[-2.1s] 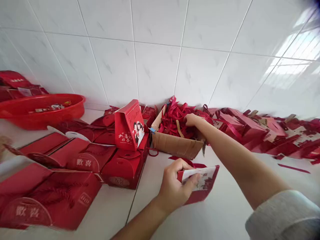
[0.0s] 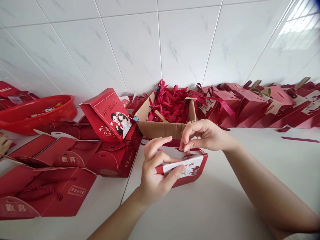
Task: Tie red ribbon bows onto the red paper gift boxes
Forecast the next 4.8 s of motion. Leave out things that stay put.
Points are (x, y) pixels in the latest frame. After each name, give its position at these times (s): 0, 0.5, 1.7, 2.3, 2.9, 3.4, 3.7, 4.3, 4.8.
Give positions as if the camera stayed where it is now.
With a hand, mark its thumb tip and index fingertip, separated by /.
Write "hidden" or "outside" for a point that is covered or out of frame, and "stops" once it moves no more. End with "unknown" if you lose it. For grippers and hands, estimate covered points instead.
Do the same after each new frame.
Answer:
dark red ribbon strap: (175, 143) (173, 155) (182, 136) (178, 144) (174, 142) (183, 150) (192, 148) (197, 160) (194, 159)
left hand: (181, 164)/(178, 165) (185, 167)/(180, 169) (178, 158)/(174, 156) (179, 158)/(178, 156) (180, 159)/(178, 157) (178, 166)/(179, 163) (179, 177)/(183, 171) (185, 179)/(183, 177) (184, 176)/(183, 175)
right hand: (186, 152)/(187, 147) (181, 160)/(182, 152) (192, 151)/(195, 147) (183, 157)/(185, 157) (184, 160)/(184, 164) (179, 160)/(180, 146) (182, 176)/(180, 145) (187, 187)/(181, 164) (192, 166)/(182, 167)

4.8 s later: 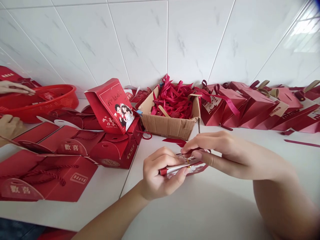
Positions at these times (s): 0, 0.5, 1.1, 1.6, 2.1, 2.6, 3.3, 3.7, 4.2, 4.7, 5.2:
red gift box with white label: (187, 165) (187, 166) (186, 166) (186, 164) (187, 165) (187, 165) (183, 166) (183, 166) (185, 168) (190, 168) (276, 114)
dark red ribbon strap: (199, 153) (201, 154) (201, 160) (201, 156) (201, 157) (201, 157) (198, 153) (198, 151) (198, 152) (203, 143) (293, 96)
left hand: (187, 169)/(187, 168) (187, 169)/(187, 167) (187, 168)/(183, 164) (186, 165)/(186, 160) (188, 168)/(189, 164) (187, 168)/(188, 166) (183, 160)/(183, 157) (181, 157)/(180, 155) (179, 159)/(177, 149) (172, 164)/(163, 139) (176, 163)/(171, 142)
right hand: (198, 159)/(186, 159) (199, 161)/(188, 164) (199, 172)/(187, 170) (195, 163)/(187, 161) (197, 167)/(187, 164) (200, 168)/(188, 168) (192, 161)/(183, 162) (190, 157)/(182, 158) (186, 161)/(183, 158) (191, 148)/(189, 153) (268, 100)/(269, 96)

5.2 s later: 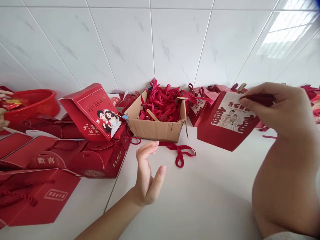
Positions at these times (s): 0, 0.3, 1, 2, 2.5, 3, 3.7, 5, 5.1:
red gift box with white label: (230, 121) (223, 121) (220, 125) (214, 123) (217, 121) stops
red gift box with wedding couple: (93, 113) (93, 113) (93, 113) (93, 113) (98, 114) (142, 120) (170, 133) (163, 152) (163, 152)
dark red ribbon strap: (260, 99) (240, 104) (235, 108) (221, 102) (224, 103) stops
left hand: (162, 168)/(156, 147) (164, 165)/(160, 147) (168, 164)/(167, 149) (140, 140)/(111, 128) (100, 98)/(54, 81) (134, 102)/(77, 49) (165, 121)/(164, 113) (161, 137)/(160, 142) (161, 136)/(161, 140)
right hand: (242, 103)/(242, 99) (230, 107)/(230, 105) (231, 113)/(234, 110) (220, 105)/(219, 101) (231, 100)/(235, 94) (204, 106)/(206, 80) (182, 121)/(188, 96) (170, 135)/(162, 138) (171, 135)/(163, 138)

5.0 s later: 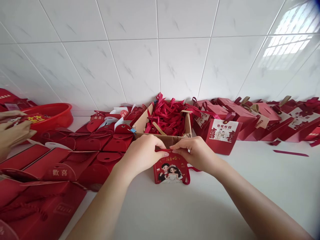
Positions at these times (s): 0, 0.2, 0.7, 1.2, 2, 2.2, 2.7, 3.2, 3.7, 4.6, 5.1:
red gift box with wedding couple: (170, 167) (170, 166) (170, 169) (172, 168) (173, 168) (173, 167) (186, 173) (191, 193) (190, 195) (195, 196) (200, 196)
dark red ribbon strap: hidden hidden hidden hidden hidden hidden (159, 93) (180, 138) (207, 127) (194, 135) (198, 132)
left hand: (168, 152)/(167, 156) (168, 150)/(168, 155) (155, 125)/(148, 135) (157, 128)/(153, 126) (159, 127)/(155, 130) (159, 122)/(155, 126) (167, 116)/(163, 125) (190, 158)/(190, 165) (193, 149)/(189, 163) (199, 151)/(201, 161) (199, 149)/(198, 157)
right hand: (176, 149)/(169, 152) (177, 149)/(170, 152) (177, 152)/(170, 154) (177, 153)/(172, 157) (177, 152)/(172, 156) (176, 152)/(170, 155) (192, 148)/(189, 153) (202, 171)/(203, 174) (207, 173)/(205, 179) (207, 167)/(205, 171) (205, 165)/(203, 167)

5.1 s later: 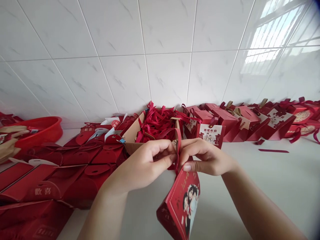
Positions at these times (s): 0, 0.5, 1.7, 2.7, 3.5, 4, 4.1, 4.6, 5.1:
red gift box with wedding couple: (181, 202) (186, 203) (185, 189) (183, 196) (173, 157) (174, 154) (175, 154) (180, 148) (178, 147)
dark red ribbon strap: (178, 140) (176, 141) (173, 138) (172, 139) (226, 106) (194, 124) (195, 123) (193, 127) (193, 130)
left hand: (179, 156)/(179, 163) (178, 158)/(178, 166) (171, 153)/(171, 159) (176, 154)/(172, 164) (173, 136)/(169, 142) (173, 138)/(171, 146) (173, 139)/(170, 149) (172, 150)/(180, 153) (168, 158)/(181, 156)
right hand: (184, 171)/(184, 173) (186, 173)/(188, 176) (181, 163)/(184, 167) (183, 167)/(183, 170) (212, 127)/(210, 135) (194, 139)/(203, 122) (193, 139)/(200, 116) (195, 153)/(202, 143) (193, 152)/(200, 146)

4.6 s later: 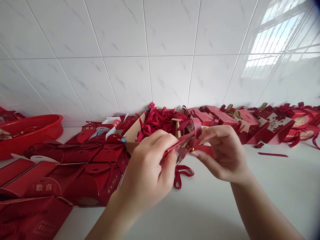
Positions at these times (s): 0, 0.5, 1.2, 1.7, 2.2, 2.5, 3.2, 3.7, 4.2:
red gift box with wedding couple: (181, 148) (179, 146) (180, 141) (182, 141) (185, 145) (186, 145) (185, 157) (184, 209) (187, 213)
dark red ribbon strap: (194, 128) (194, 130) (192, 127) (227, 173) (228, 182) (230, 175) (223, 126) (188, 148) (200, 155)
left hand: (173, 150)/(181, 152) (169, 156)/(182, 155) (167, 155)/(177, 158) (165, 155)/(175, 160) (168, 157)/(182, 157) (169, 157)/(184, 157) (180, 154)/(188, 156) (172, 148)/(171, 140) (186, 159)/(191, 158)
right hand: (195, 153)/(202, 143) (193, 152)/(201, 146) (190, 150)/(194, 135) (197, 148)/(192, 150) (198, 150)/(187, 154) (199, 147)/(192, 153) (190, 148)/(191, 147) (195, 178)/(199, 176) (202, 190)/(206, 185)

